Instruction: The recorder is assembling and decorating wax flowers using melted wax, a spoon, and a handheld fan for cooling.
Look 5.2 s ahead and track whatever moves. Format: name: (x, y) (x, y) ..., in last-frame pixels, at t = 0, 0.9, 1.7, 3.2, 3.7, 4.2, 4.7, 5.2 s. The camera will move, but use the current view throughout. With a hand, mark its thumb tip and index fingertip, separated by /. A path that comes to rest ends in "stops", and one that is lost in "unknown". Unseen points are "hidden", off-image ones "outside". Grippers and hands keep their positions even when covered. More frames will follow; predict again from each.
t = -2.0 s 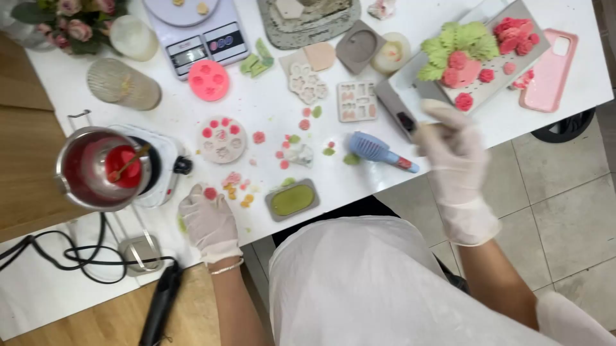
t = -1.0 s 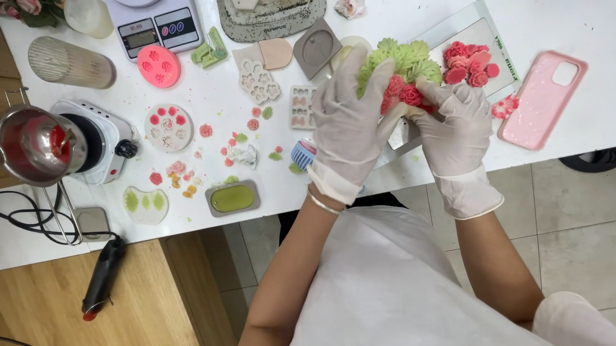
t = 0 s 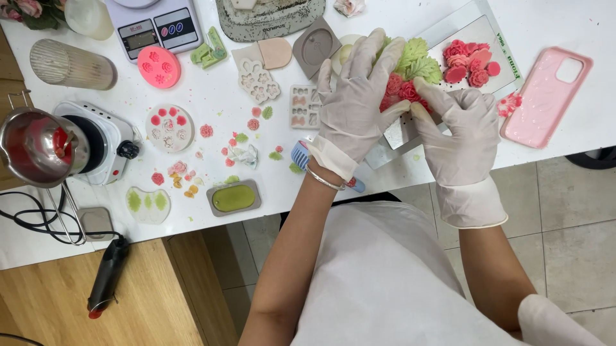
gold long-handled spoon: (66, 143) (66, 143) (66, 143) (103, 142) (93, 139) (342, 159) (535, 154) (517, 121)
steel wax melting pot: (40, 147) (40, 147) (40, 147) (44, 158) (33, 158) (37, 141) stops
left hand: (408, 109)/(398, 41) (304, 191)/(286, 156) (48, 237)/(21, 239) (100, 198)/(109, 198) (85, 205)/(91, 193) (207, 194)/(183, 178) (421, 120)/(399, 89) (422, 118)/(405, 95)
right hand: (413, 112)/(419, 89) (469, 110)/(478, 94) (81, 176)/(79, 122) (100, 123)/(104, 134) (99, 123)/(94, 129) (381, 147)/(357, 159) (611, 168)/(580, 171) (580, 120)/(559, 131)

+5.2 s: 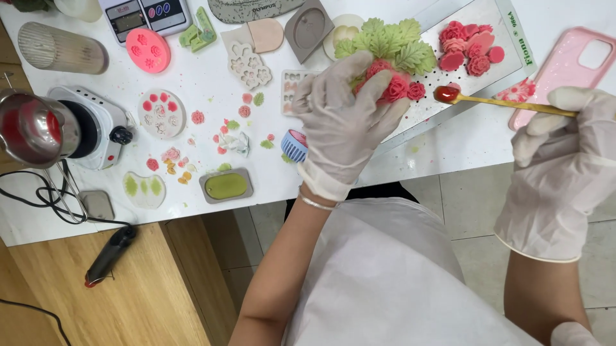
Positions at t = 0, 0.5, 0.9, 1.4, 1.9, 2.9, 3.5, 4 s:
gold long-handled spoon: (515, 104) (482, 88) (479, 89) (531, 109) (527, 106) (473, 87) (477, 92) (494, 89)
large red wax rose: (397, 87) (368, 109) (382, 92) (399, 82) (401, 79) (369, 88) (390, 81) (391, 77)
left hand: (405, 103)/(384, 78) (375, 125)/(355, 99) (393, 106)/(374, 80) (407, 99)/(390, 75) (407, 95)/(391, 71) (386, 102)/(358, 79) (400, 97)/(380, 69) (400, 88)/(379, 71)
right hand: (587, 101)/(562, 115) (536, 75)/(498, 93) (537, 73)/(496, 92) (591, 134)/(592, 145) outside/(596, 133) (516, 79)/(484, 94) (515, 84)/(481, 95) (550, 107)/(515, 106)

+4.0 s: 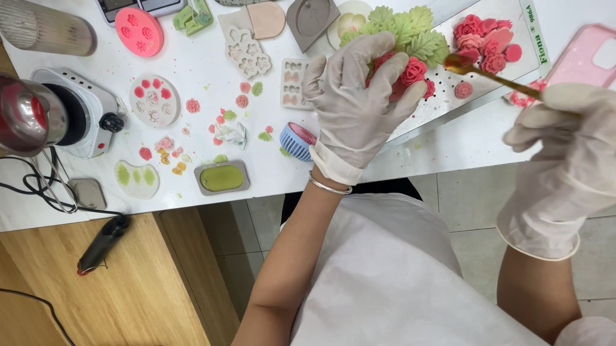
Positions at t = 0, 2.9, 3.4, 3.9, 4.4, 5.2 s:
gold long-handled spoon: (525, 89) hidden (239, 135) (30, 128) (57, 116) (67, 110)
left hand: (421, 84)/(400, 63) (389, 64)/(326, 7) (97, 198)/(43, 211) (73, 181)/(90, 178) stops

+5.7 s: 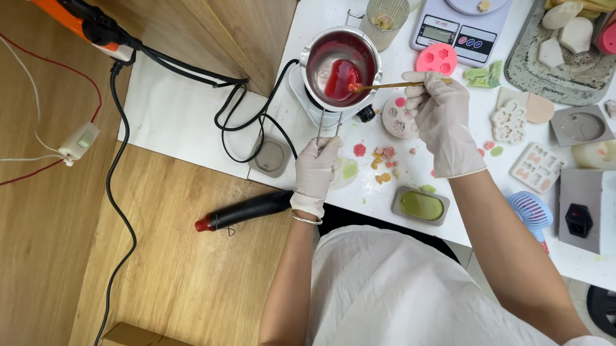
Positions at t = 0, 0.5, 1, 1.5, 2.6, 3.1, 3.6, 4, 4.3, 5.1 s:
gold long-handled spoon: (398, 85) (590, 154) outside outside outside outside outside outside outside outside
steel wax melting pot: (341, 69) (358, 62) stops
left hand: (338, 140)/(336, 147) (415, 139)/(397, 112) outside outside outside outside outside outside outside outside
right hand: (434, 72)/(414, 77) outside outside outside outside outside outside outside outside outside

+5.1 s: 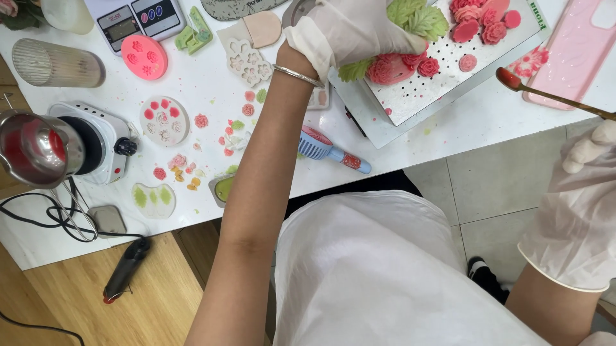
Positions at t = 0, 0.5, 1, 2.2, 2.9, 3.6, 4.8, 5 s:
gold long-handled spoon: (556, 98) (562, 95) (588, 75) (68, 160) (45, 147) stops
right hand: outside/(592, 151) outside/(594, 154) outside (72, 172)/(74, 158) (395, 114)/(402, 102) (544, 123)/outside (409, 95)/(393, 61) (414, 91)/(400, 62)

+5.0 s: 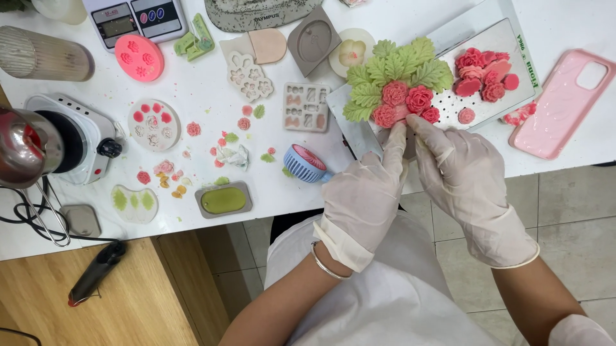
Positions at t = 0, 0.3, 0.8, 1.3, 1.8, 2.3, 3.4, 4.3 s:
blue handheld fan: (308, 166) (308, 166) (308, 166) (308, 166) (319, 166) (346, 251) (478, 168) (458, 181)
left hand: (393, 167)/(395, 120) (398, 166)/(396, 119) (395, 187)/(388, 161) (273, 217)/(268, 212) (214, 240)/(212, 232) (208, 235)/(209, 226) (396, 146)/(363, 82) (427, 136)/(423, 45)
right hand: (422, 146)/(413, 119) (429, 142)/(421, 120) (444, 161)/(459, 168) (423, 194)/(428, 189) (329, 182)/(338, 171) (354, 260)/(337, 239) (459, 178)/(495, 174) (436, 181)/(482, 181)

